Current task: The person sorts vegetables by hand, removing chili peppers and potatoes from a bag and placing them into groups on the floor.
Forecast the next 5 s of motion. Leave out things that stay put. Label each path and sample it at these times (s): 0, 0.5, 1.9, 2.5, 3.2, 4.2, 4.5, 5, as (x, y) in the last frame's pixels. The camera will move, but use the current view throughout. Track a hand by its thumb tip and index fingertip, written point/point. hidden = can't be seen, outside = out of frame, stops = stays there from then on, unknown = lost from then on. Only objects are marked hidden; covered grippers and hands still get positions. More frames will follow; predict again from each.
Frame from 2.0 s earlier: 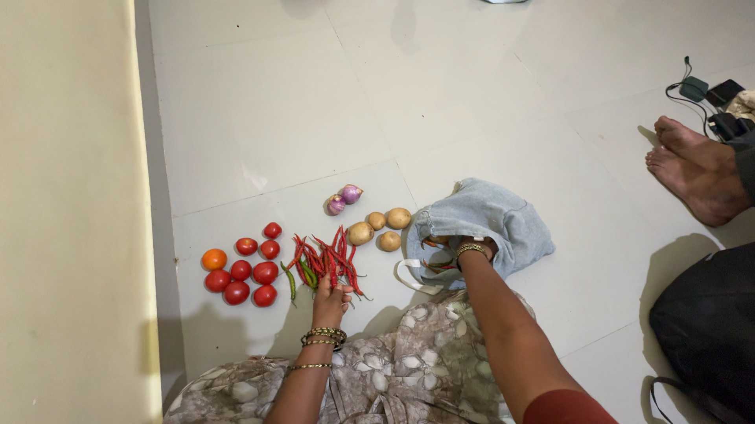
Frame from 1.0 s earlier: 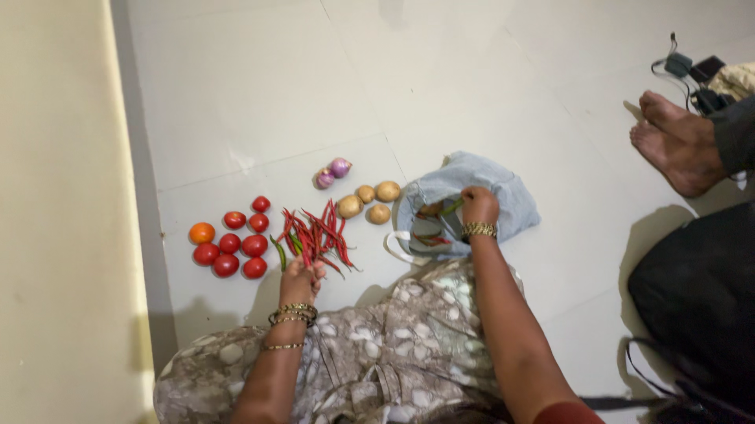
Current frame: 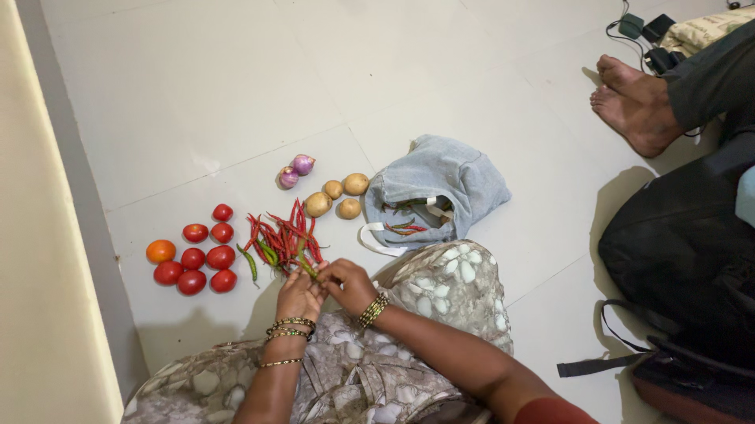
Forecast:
curved green chili pepper: (303, 259) (312, 251) (333, 263) (338, 241) (335, 251) (331, 254) (336, 253) (343, 265)
left hand: (307, 270)/(312, 260) (309, 273)/(308, 259) (326, 273)/(324, 255) (325, 276)/(328, 263) (328, 278)/(328, 276) (331, 278)/(331, 266) (334, 280)/(334, 282) (333, 286)/(332, 288)
right hand: (329, 281)/(324, 277) (343, 258)/(340, 241) (335, 256)/(336, 262) (333, 256)/(329, 255) (339, 249)/(330, 251) (324, 274)/(317, 273) (328, 266)/(319, 275) (341, 247)/(333, 259)

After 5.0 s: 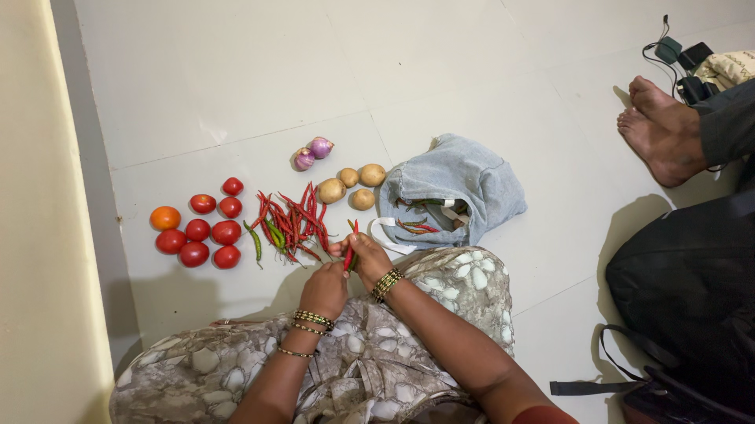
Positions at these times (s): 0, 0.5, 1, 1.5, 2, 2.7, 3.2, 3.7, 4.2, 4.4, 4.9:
long red chili pepper: (350, 249) (355, 255) (332, 235) (352, 253) (362, 262) (324, 240) (359, 259) (308, 235) (316, 231) (317, 223) (317, 223)
curved green chili pepper: (355, 253) (362, 254) (340, 241) (356, 259) (365, 266) (336, 242) (367, 260) hidden hidden hidden hidden
left hand: (344, 273)/(342, 274) (343, 279)/(342, 280) (337, 266)/(342, 261) (345, 276)/(344, 276) (344, 285)/(347, 282) (337, 265)/(338, 262) (347, 282)/(345, 280) (305, 255)/(304, 257) (317, 265)/(311, 254) (322, 269)/(313, 258) (322, 269)/(314, 259)
right hand: (355, 234)/(346, 245) (370, 220)/(359, 236) (333, 256)/(325, 258) (357, 232)/(348, 245) (372, 218)/(366, 235) (330, 253)/(322, 259) (374, 219)/(366, 229) (423, 219)/(426, 215) (433, 212)/(439, 198) (426, 212)/(429, 198) (421, 208)/(429, 196)

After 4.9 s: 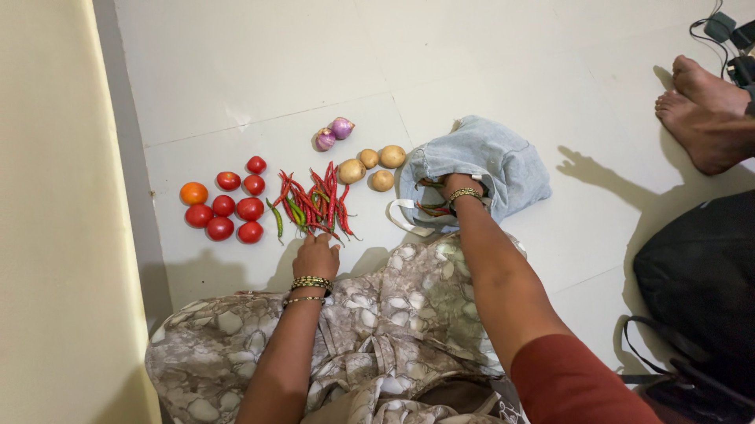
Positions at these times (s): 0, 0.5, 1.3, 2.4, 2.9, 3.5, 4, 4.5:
green chili pepper: hidden (439, 186) (472, 185) (449, 148) (460, 150) (418, 183) (388, 243) (385, 239)
left hand: (337, 248)/(329, 238) (342, 243)/(335, 234) (367, 233)/(364, 221) (396, 160)/(406, 166) (291, 200)/(301, 212) (314, 220)/(319, 225) (346, 244)/(352, 243) (351, 240)/(359, 243)
right hand: (437, 189)/(446, 178) (437, 185)/(437, 188) (468, 185)/(473, 190) (448, 150)/(451, 151) (458, 152)/(461, 152) (416, 190)/(417, 195) (390, 260)/(384, 254) (388, 250)/(381, 257)

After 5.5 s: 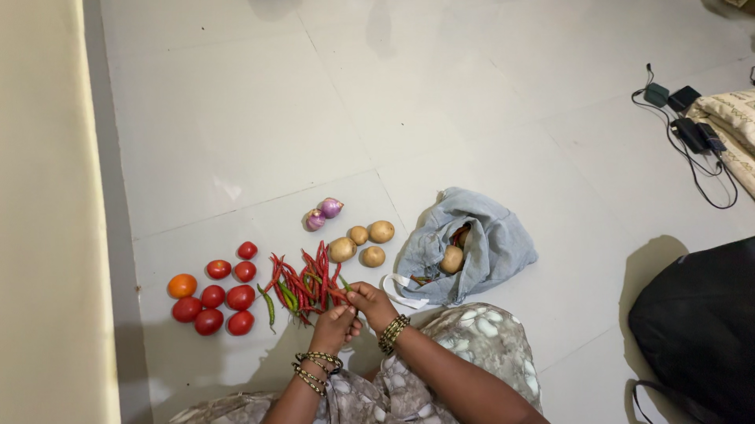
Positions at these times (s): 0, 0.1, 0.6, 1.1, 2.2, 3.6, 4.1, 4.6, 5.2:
large potato: (452, 259) (452, 259) (452, 259) (452, 259) (452, 259) (445, 240) (447, 241) (446, 237) (337, 303)
left hand: (352, 308)/(357, 319) (351, 306)/(356, 317) (347, 305)/(352, 315) (355, 312)/(355, 318) (342, 326)/(344, 323) outside/(370, 407) (376, 368)/(369, 347) outside (318, 291)/(340, 288)
right hand: (350, 293)/(343, 294) (348, 293)/(341, 295) (342, 288)/(330, 296) (351, 284)/(344, 293) (366, 269)/(365, 268) (431, 250)/(460, 226) (431, 249)/(459, 225) (428, 245)/(454, 219) (329, 320)/(338, 281)

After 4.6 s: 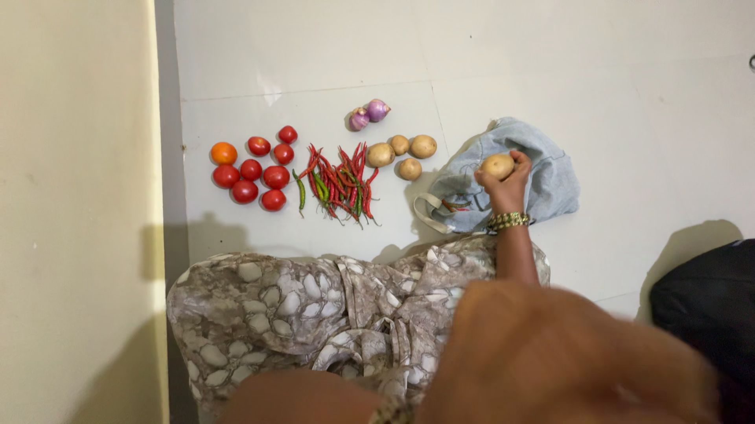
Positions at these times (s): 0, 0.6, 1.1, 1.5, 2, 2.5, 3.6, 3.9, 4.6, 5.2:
large potato: (498, 167) (383, 200) (396, 199) (381, 188) (397, 192) (378, 201) (384, 194) (382, 192) (396, 196) (382, 185)
left hand: (515, 366)/(520, 333) (365, 188)/(382, 194) (407, 210)/(397, 182) (367, 179)/(375, 182) (400, 208)/(393, 177) (371, 190)/(373, 191) (379, 186)/(378, 184) (367, 179)/(377, 190) (392, 188)/(386, 178) (382, 182)/(376, 182)
right hand: (476, 172)/(510, 151) (373, 212)/(388, 179) (413, 179)/(393, 191) (392, 190)/(385, 177) (409, 178)/(396, 206) (381, 203)/(386, 176) (396, 186)/(387, 188) (384, 196)/(387, 175) (417, 176)/(395, 193) (391, 195)/(397, 181)

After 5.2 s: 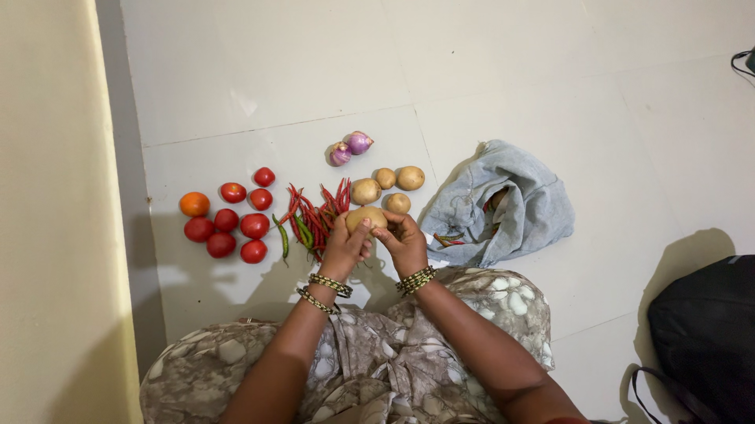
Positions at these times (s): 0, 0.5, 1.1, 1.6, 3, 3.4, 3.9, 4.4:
large potato: (367, 221) (366, 218) (383, 232) (368, 226) (381, 227) (362, 217) (374, 221) (376, 227)
left hand: (366, 219)/(360, 216) (370, 221)/(352, 203) (394, 239)/(377, 218) (361, 216)/(364, 208) (388, 240)/(375, 209) (355, 210)/(353, 205) (384, 227)/(365, 205) (383, 225)/(367, 210)
right hand: (376, 231)/(382, 214) (382, 228)/(383, 212) (397, 215)/(381, 221) (367, 233)/(377, 207) (403, 209)/(380, 219) (373, 231)/(381, 202) (392, 215)/(381, 224) (395, 211)/(380, 227)

